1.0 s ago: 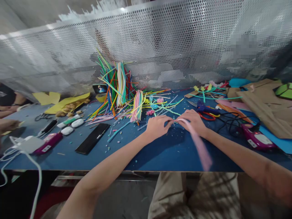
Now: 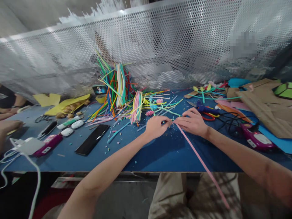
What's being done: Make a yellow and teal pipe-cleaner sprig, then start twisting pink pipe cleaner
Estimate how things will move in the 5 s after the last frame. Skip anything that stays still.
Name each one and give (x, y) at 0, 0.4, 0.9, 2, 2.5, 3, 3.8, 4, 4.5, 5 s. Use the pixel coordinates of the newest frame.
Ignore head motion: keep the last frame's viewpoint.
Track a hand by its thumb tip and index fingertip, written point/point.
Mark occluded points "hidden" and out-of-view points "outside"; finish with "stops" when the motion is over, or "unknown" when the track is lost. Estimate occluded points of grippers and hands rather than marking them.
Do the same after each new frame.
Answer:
pink pipe cleaner: (195, 152) (185, 106) (205, 105) (197, 102) (206, 137) (187, 93) (192, 102) (196, 105) (209, 141) (201, 105)

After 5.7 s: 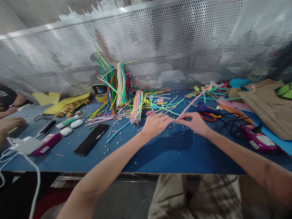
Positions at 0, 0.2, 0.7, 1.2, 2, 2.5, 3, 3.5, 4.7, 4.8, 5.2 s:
pink pipe cleaner: (192, 103) (198, 126) (190, 101) (198, 99) (188, 95) (208, 130) (183, 93) (201, 106) (204, 137) (203, 147) (184, 104)

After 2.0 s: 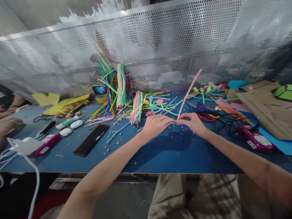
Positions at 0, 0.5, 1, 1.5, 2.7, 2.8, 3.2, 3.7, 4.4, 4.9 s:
pink pipe cleaner: (187, 96) (207, 130) (182, 94) (199, 106) (202, 137) (202, 147) (183, 105) (200, 124) (180, 103) (194, 146)
left hand: (171, 124)/(173, 121) (172, 122)/(171, 123) (172, 124)/(171, 121) (172, 123)/(170, 124) (172, 124)/(169, 125) (172, 124)/(169, 126) (170, 123)/(171, 121) (171, 122)/(171, 122) (169, 122)/(171, 121) (172, 122)/(171, 124)

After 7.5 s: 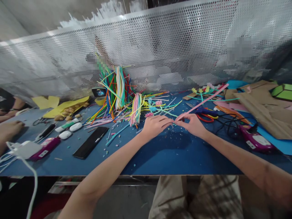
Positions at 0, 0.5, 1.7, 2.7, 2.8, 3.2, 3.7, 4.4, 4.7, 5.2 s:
pink pipe cleaner: (199, 105) (205, 118) (200, 106) (183, 105) (182, 109) (188, 149) (182, 106) (203, 129) (191, 145) (190, 144)

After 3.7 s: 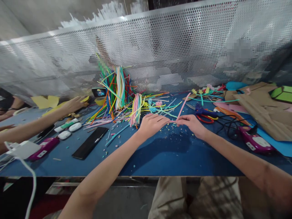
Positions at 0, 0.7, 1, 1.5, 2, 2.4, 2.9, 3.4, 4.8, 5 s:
pink pipe cleaner: (182, 107) (203, 130) (192, 146) (190, 145) (183, 103) (201, 110) (186, 104) (187, 100) (180, 145) (179, 99)

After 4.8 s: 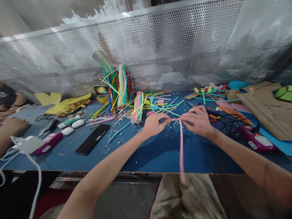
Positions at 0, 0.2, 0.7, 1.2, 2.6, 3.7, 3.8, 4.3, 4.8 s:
pink pipe cleaner: (182, 143) (181, 97) (193, 101) (183, 98) (196, 111) (193, 135) (186, 143) (184, 99) (198, 141)

